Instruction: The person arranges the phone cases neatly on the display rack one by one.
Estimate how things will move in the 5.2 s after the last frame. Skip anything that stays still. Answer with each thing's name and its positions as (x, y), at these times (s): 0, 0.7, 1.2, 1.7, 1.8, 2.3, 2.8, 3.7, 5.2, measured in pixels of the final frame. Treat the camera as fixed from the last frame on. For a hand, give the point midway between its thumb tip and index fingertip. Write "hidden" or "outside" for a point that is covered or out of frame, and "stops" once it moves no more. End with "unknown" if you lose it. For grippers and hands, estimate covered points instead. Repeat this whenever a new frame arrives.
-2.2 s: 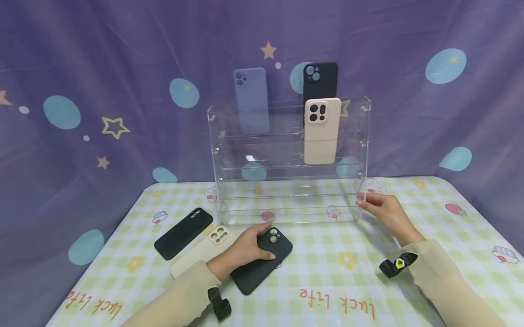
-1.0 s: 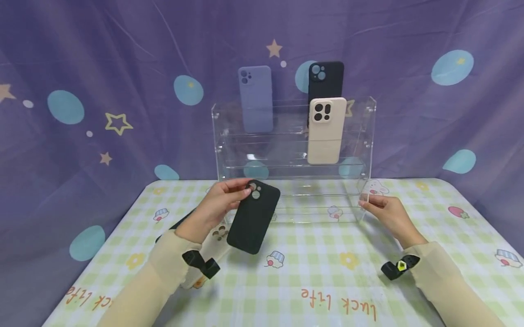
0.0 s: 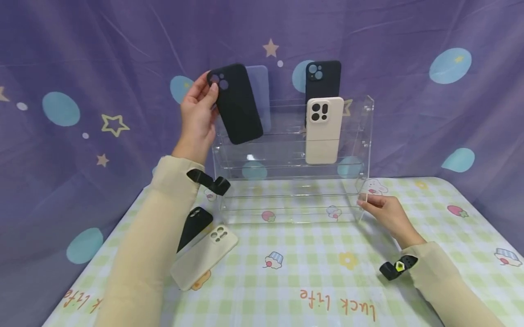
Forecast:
black phone case with diagonal lens holes: (237, 104) (254, 122) (256, 135) stops
left hand: (210, 78) (234, 98) (236, 115) (236, 114) (236, 115) (236, 114) (237, 114) (218, 209) (215, 236)

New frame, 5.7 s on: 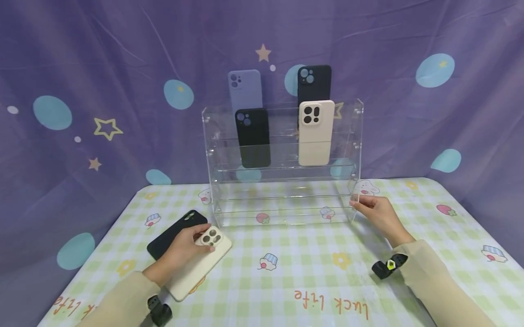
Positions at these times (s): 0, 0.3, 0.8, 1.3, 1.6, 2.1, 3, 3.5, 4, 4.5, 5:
cream phone case: (198, 263) (197, 269) (209, 260) (249, 220) (274, 192) (296, 148) (319, 155) (321, 163) (316, 164) stops
left hand: (206, 235) (207, 234) (220, 226) (249, 190) (266, 162) (279, 123) (302, 136) (310, 142) (299, 144) stops

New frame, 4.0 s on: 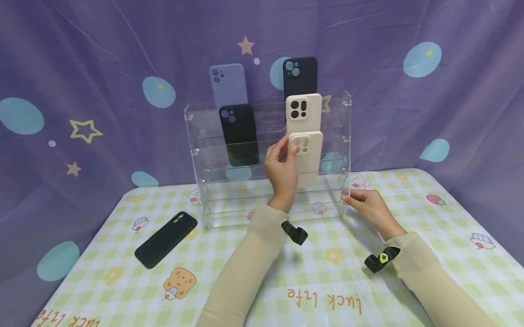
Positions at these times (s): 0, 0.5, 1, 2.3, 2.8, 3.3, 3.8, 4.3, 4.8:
black phone case with narrow camera cutout: (166, 240) (166, 240) (166, 240) (166, 240) (166, 240) (166, 241) (165, 240) (161, 239) (151, 231)
left hand: (287, 140) (288, 142) (288, 143) (180, 195) (173, 212) (176, 220) (178, 218) (169, 207) (158, 195)

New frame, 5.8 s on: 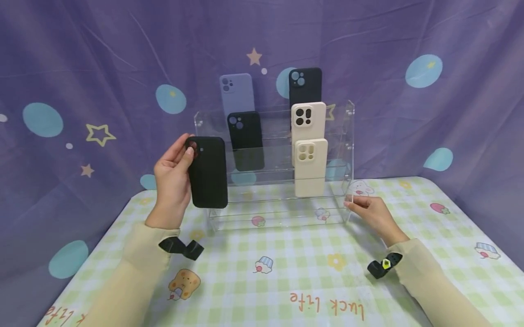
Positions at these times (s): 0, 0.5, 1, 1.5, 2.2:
black phone case with narrow camera cutout: (208, 173) (232, 151) (247, 154) (250, 168) (252, 171)
left hand: (185, 140) (205, 124) (222, 133) (226, 145) (229, 150)

